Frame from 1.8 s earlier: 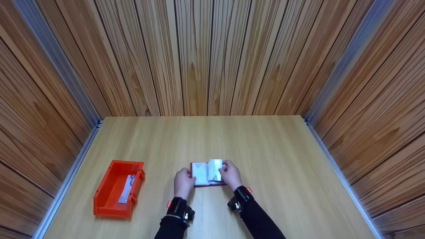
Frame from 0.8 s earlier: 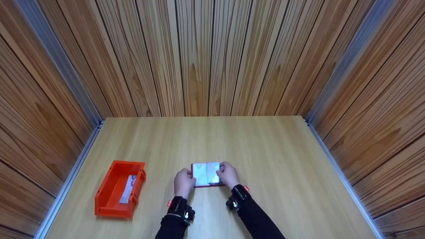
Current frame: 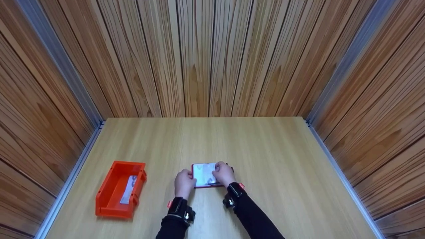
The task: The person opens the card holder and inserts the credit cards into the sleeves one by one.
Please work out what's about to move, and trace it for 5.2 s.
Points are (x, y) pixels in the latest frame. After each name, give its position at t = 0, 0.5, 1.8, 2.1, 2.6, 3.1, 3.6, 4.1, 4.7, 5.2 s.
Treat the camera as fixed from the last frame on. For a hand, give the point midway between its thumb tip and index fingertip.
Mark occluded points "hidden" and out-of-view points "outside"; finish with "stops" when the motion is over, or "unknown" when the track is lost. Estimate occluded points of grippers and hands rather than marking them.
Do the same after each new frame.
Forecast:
right hand: (218, 171) (214, 171) (212, 171) (213, 170) (221, 166) (224, 166) (223, 170) (219, 172) (211, 174) (208, 174)

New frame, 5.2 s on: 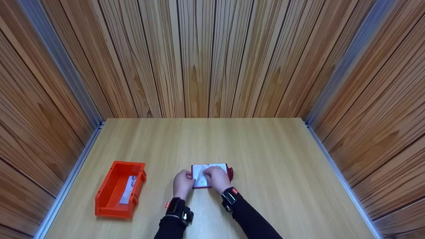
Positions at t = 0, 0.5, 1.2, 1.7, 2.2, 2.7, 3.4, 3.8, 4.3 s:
right hand: (208, 175) (206, 174) (206, 174) (206, 174) (207, 173) (215, 170) (227, 174) stops

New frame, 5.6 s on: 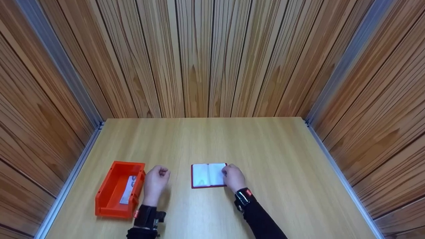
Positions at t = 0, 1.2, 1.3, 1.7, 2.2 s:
left hand: (171, 172) (133, 180) (131, 182) (131, 186) (131, 190)

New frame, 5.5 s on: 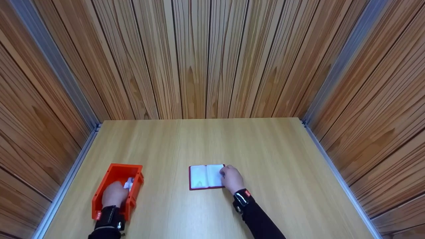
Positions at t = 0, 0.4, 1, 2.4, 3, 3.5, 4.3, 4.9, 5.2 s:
white credit card: hidden (128, 186) (125, 182) (165, 170) (183, 179) (194, 183) (203, 184) (205, 182) (208, 177)
right hand: (225, 176) (225, 176) (225, 176) (225, 176) (225, 176) (219, 176) (211, 182) (213, 181) (217, 176)

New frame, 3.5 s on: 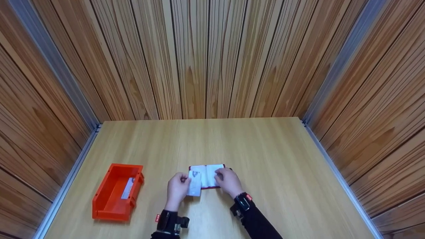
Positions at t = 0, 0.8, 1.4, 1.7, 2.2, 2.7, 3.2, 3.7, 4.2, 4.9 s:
white credit card: (194, 183) (202, 184) (205, 182) (208, 177) (212, 173) (214, 171) (213, 172) (211, 174) (209, 175) (205, 175)
right hand: (218, 176) (211, 182) (213, 180) (217, 176) (221, 171) (224, 169) (223, 169) (220, 172) (216, 173) (212, 173)

